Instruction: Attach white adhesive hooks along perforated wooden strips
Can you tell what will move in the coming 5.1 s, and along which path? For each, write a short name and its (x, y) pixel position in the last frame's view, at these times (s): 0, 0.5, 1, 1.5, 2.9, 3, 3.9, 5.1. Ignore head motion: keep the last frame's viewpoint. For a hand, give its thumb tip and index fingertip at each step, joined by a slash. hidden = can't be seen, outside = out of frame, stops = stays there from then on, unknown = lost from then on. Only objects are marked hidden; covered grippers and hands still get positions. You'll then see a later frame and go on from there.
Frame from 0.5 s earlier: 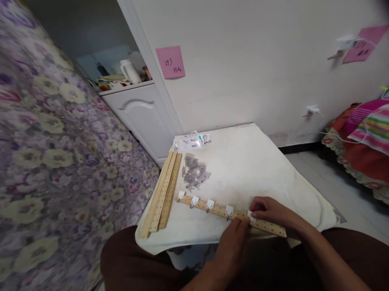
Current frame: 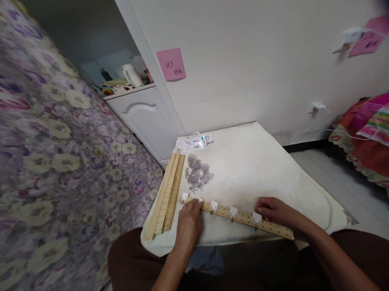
white adhesive hook: hidden hidden hidden hidden (281, 208) (282, 215) (284, 221) (283, 223)
left hand: (195, 215)/(204, 202) (197, 214)/(202, 203) (196, 210)/(202, 201) (199, 189)/(202, 192) (269, 223)/(272, 218) (283, 258)/(293, 259) (283, 263)/(292, 254) (281, 226)/(287, 233)
right hand: (257, 209)/(260, 215) (257, 210)/(260, 215) (258, 209)/(260, 213) (260, 202)/(262, 205) (280, 205)/(282, 207) (281, 212)/(284, 213) (283, 218)/(287, 220) (283, 218)/(287, 221)

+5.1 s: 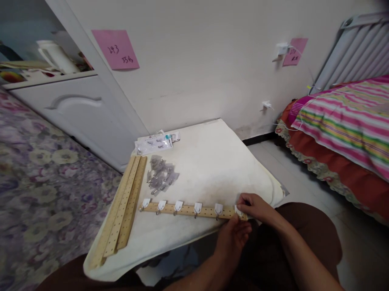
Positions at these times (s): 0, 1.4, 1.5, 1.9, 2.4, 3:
perforated wooden strip with white hooks: (194, 211) (187, 216) (187, 215) (184, 219) (179, 228) (177, 235)
white adhesive hook: (219, 209) (219, 209) (219, 209) (219, 209) (219, 219) (220, 224)
white adhesive hook: (239, 211) (238, 214) (238, 215) (238, 218) (239, 225) (240, 233)
left hand: (237, 214)/(242, 219) (238, 218)/(242, 223) (238, 218)/(242, 223) (237, 226)/(244, 229) (236, 256)/(239, 253) (222, 264)/(226, 260)
right hand: (239, 207)/(242, 209) (238, 211)/(237, 213) (240, 209)/(238, 213) (245, 221)/(243, 226) (244, 233)/(240, 228) (246, 243)/(242, 234)

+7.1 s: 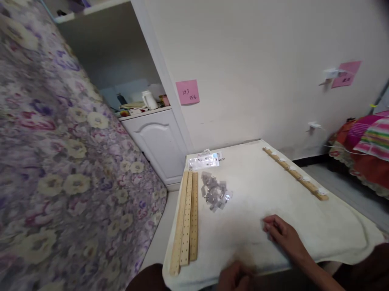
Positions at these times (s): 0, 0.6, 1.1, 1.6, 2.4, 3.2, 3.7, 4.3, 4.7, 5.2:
perforated wooden strip: (194, 213) (194, 213) (194, 218) (196, 216) (241, 237) (251, 220) (251, 220) (249, 221) (246, 220) (253, 221)
left hand: (243, 272)/(244, 276) (188, 265)/(194, 255) (195, 260)/(199, 256) (200, 255)/(201, 250) (200, 250)/(196, 236) (203, 230)/(204, 217) (208, 230)/(205, 217) (204, 231)/(199, 217) (203, 232)/(201, 217) (202, 233)/(201, 218)
right hand: (265, 225)/(264, 225) (264, 227)/(264, 225) (231, 236)/(232, 236) (201, 243)/(202, 238) (285, 254)/(269, 245) (291, 222)/(283, 214) (296, 220)/(288, 210) (298, 222)/(290, 211) (272, 199)/(270, 196) (230, 197)/(229, 193)

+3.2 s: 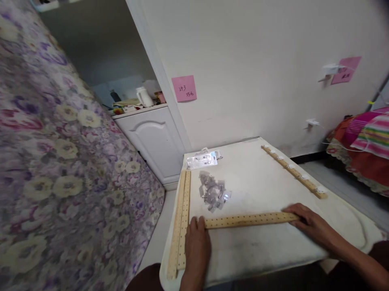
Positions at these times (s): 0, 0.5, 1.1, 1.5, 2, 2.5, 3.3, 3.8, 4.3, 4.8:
perforated wooden strip: (250, 220) (251, 221) (248, 221) (245, 221) (252, 221) (253, 221) (256, 225) (259, 223) stops
translucent adhesive hook: hidden hidden hidden hidden (228, 194) (227, 196) (204, 223) stops
left hand: (202, 231)/(202, 218) (207, 232)/(204, 219) (203, 232)/(198, 218) (202, 233)/(200, 219) (201, 235)/(200, 219) (201, 235)/(200, 219) (202, 252)/(201, 233) (204, 254)/(205, 232) stops
right hand: (291, 222)/(283, 214) (296, 220)/(288, 209) (298, 222)/(290, 211) (272, 199)/(269, 196) (229, 197)/(228, 193) (229, 196)/(231, 198) (208, 218)/(206, 216) stops

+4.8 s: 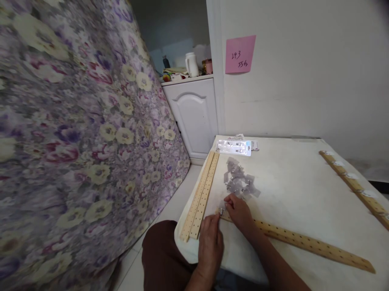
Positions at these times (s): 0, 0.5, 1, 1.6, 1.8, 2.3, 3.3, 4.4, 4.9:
perforated wooden strip: (290, 237) (290, 237) (289, 237) (288, 237) (287, 236) (282, 232) (275, 243) (269, 244) (269, 244)
translucent adhesive hook: (222, 208) (222, 208) (222, 209) (222, 210) (222, 208) (222, 210) (219, 200) stops
left hand: (215, 231)/(221, 213) (215, 232)/(221, 214) (216, 233)/(222, 216) (216, 233)/(222, 216) (216, 232)/(222, 216) (216, 229)/(220, 222) (219, 227)/(222, 224) stops
right hand: (228, 204)/(225, 203) (228, 204)/(225, 203) (225, 207)/(225, 203) (225, 207)/(225, 202) (226, 206)/(225, 201) (273, 232)/(271, 221) (269, 234)/(269, 232) (249, 201)/(246, 196) (245, 205)/(240, 193)

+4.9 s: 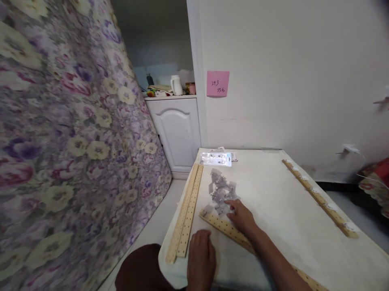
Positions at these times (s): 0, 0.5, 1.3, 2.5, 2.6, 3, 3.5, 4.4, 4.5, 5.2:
translucent adhesive hook: hidden (231, 209) (220, 217) (219, 221) stops
left hand: (208, 242)/(212, 237) (209, 242)/(213, 236) (209, 248)/(216, 231) (210, 249)/(217, 228) (210, 249)/(217, 228) (209, 249)/(217, 229) (210, 250)/(216, 228) (210, 249)/(217, 228) (210, 249)/(217, 228) (208, 249)/(214, 230)
right hand: (232, 215)/(226, 204) (234, 214)/(230, 210) (222, 211)/(218, 214) (222, 215)/(218, 213) (222, 215)/(218, 213) (223, 215)/(218, 213) (222, 215)/(218, 214) (220, 219)/(219, 215) (220, 219)/(219, 214) (226, 209)/(225, 208)

